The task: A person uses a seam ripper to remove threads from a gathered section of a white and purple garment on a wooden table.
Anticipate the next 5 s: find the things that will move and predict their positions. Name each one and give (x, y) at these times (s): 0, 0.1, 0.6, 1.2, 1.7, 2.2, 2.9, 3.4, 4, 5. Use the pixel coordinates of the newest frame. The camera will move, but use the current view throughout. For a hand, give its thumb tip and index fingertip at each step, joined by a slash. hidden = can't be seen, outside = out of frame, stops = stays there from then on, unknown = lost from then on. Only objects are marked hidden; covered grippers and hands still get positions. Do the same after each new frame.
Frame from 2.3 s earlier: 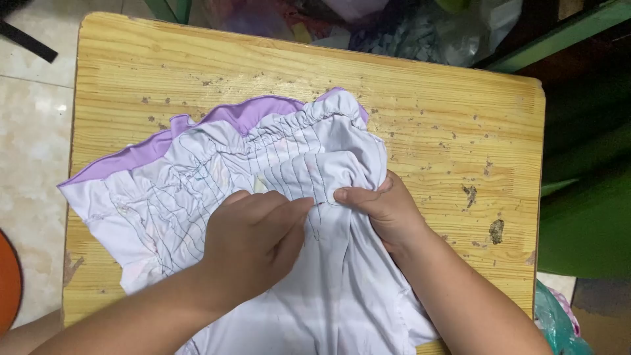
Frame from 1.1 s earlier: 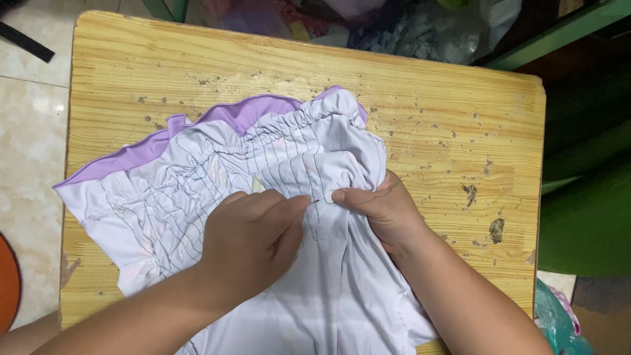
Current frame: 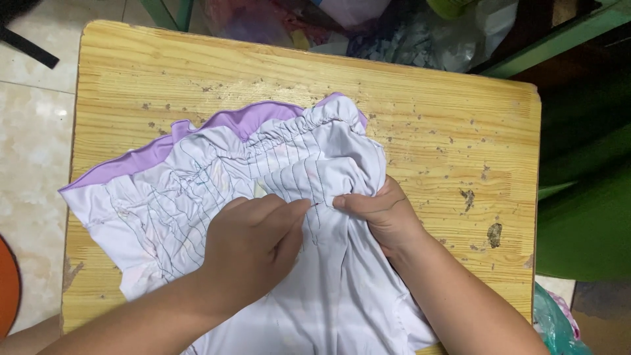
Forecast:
seam ripper: (311, 206) (312, 206) (338, 271) (311, 204) (346, 305) (324, 227) (312, 205) stops
left hand: (291, 220)/(306, 208) (295, 219)/(307, 208) (312, 286)/(335, 271) (292, 216)/(308, 206) (321, 307)/(343, 296) (301, 235)/(324, 228) (296, 215)/(309, 205) (291, 217)/(310, 205) stops

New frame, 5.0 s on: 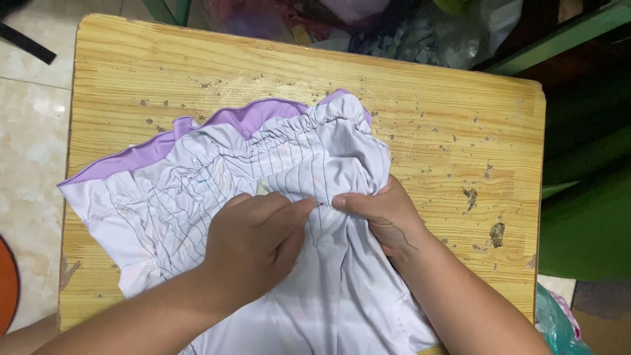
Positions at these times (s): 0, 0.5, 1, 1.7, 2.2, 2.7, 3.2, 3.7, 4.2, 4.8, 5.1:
seam ripper: (314, 205) (343, 276) (314, 203) (352, 310) (314, 204) (348, 282) (316, 203) (354, 302) (315, 203) (355, 305) (315, 208)
left hand: (290, 218)/(313, 206) (316, 285)/(343, 273) (290, 217)/(310, 204) (327, 310)/(348, 300) (292, 217)/(310, 203) (322, 295)/(347, 278) (292, 217)/(311, 204) (329, 311)/(353, 298) (291, 217)/(311, 204) (330, 315)/(352, 301) (290, 220)/(312, 210)
right hand: (332, 202)/(333, 175) (332, 201)/(336, 166) (330, 202)/(332, 174) (331, 201)/(334, 174) (332, 202)/(334, 176) (332, 202)/(337, 172) (333, 204)/(333, 182) (334, 203)/(338, 178) (330, 206)/(337, 189) (333, 202)/(339, 183) (331, 206)/(333, 171)

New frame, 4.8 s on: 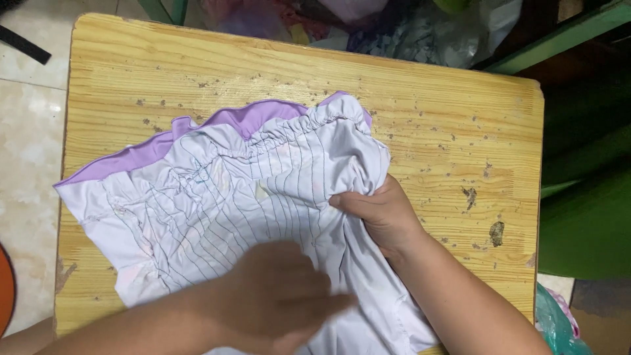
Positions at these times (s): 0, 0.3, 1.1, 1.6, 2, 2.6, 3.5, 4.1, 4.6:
seam ripper: (353, 306) (313, 209) (322, 216) (274, 185) (284, 200) (279, 175) (311, 196) (314, 199) (318, 218)
left hand: (328, 316)/(351, 302) (288, 221)/(310, 210) (300, 226)/(323, 219) (281, 180)/(294, 174) (284, 195)/(294, 190) (284, 171)/(297, 165) (299, 202)/(314, 194) (298, 204)/(316, 200) (304, 225)/(318, 230)
right hand: (331, 202)/(337, 183) (329, 207)/(331, 171) (330, 208)/(336, 170) (328, 200)/(332, 170) (322, 212)/(328, 187) (322, 189)/(329, 173) (338, 185)/(343, 164) (338, 185)/(343, 166) (339, 182)/(346, 161)

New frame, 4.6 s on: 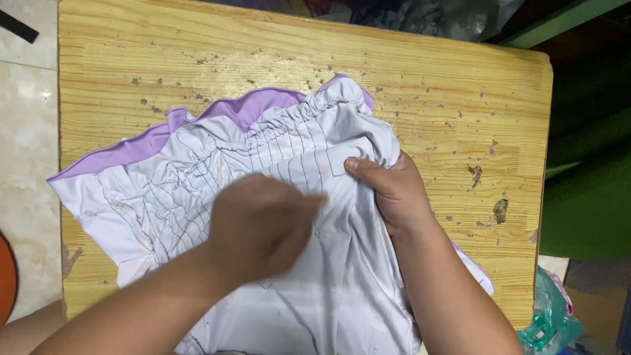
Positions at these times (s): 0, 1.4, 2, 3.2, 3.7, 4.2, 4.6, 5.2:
seam ripper: (324, 201) (317, 178) (319, 176) (322, 175) (338, 213) (318, 173) (318, 171) (367, 280)
left hand: (311, 208)/(325, 213) (300, 182)/(317, 179) (302, 182)/(320, 175) (307, 178)/(326, 172) (331, 217)/(325, 225) (303, 180)/(319, 171) (304, 180)/(320, 169) (340, 278)/(362, 277)

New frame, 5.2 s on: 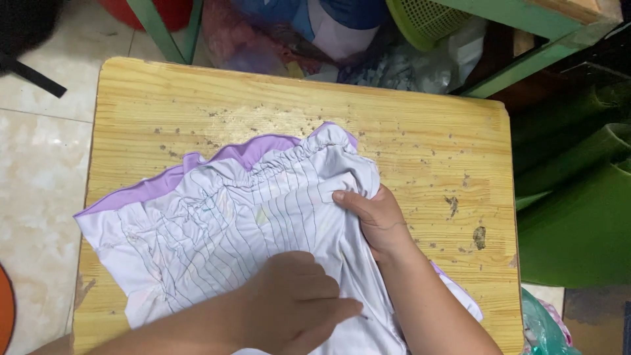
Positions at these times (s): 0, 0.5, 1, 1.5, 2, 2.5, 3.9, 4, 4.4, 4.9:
seam ripper: (360, 315) (306, 206) (308, 209) (351, 306) (309, 209) (349, 289) (308, 213) (306, 211) (312, 212) (328, 241)
left hand: (334, 314)/(355, 312) (291, 216)/(305, 204) (296, 217)/(307, 207) (323, 305)/(348, 302) (291, 218)/(305, 210) (327, 299)/(350, 288) (291, 223)/(307, 213) (289, 220)/(305, 213) (294, 221)/(310, 212) (314, 248)/(329, 246)
right hand: (334, 194)/(334, 177) (330, 198)/(336, 178) (332, 201)/(337, 181) (333, 199)/(334, 178) (332, 201)/(337, 186) (335, 202)/(338, 178) (337, 204)/(339, 179) (337, 205)/(340, 180) stops

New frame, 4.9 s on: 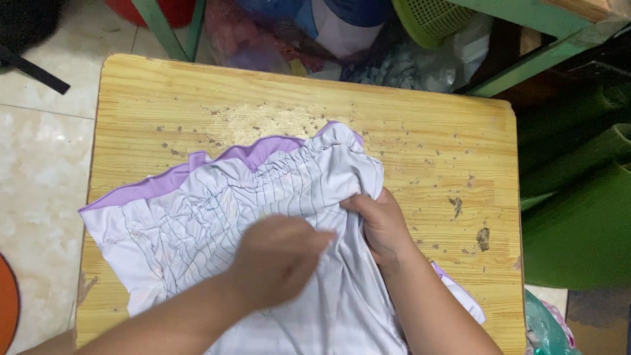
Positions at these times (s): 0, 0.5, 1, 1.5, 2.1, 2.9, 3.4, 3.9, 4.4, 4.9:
seam ripper: (331, 239) (328, 235) (315, 211) (313, 209) (309, 205) (343, 278) (332, 260) (308, 210) (325, 228) (313, 210)
left hand: (317, 245)/(332, 244) (315, 239)/(328, 237) (303, 217)/(317, 209) (301, 217)/(314, 206) (297, 217)/(307, 207) (312, 276)/(339, 275) (329, 263)/(311, 277) (288, 223)/(305, 212) (315, 234)/(291, 262) (293, 224)/(309, 215)
right hand: (344, 204)/(340, 184) (325, 201)/(324, 175) (333, 201)/(337, 174) (332, 205)/(338, 172) (335, 208)/(341, 174) (336, 204)/(339, 181) (333, 202)/(341, 181) (335, 204)/(343, 178) (335, 203)/(342, 179) (336, 199)/(343, 176)

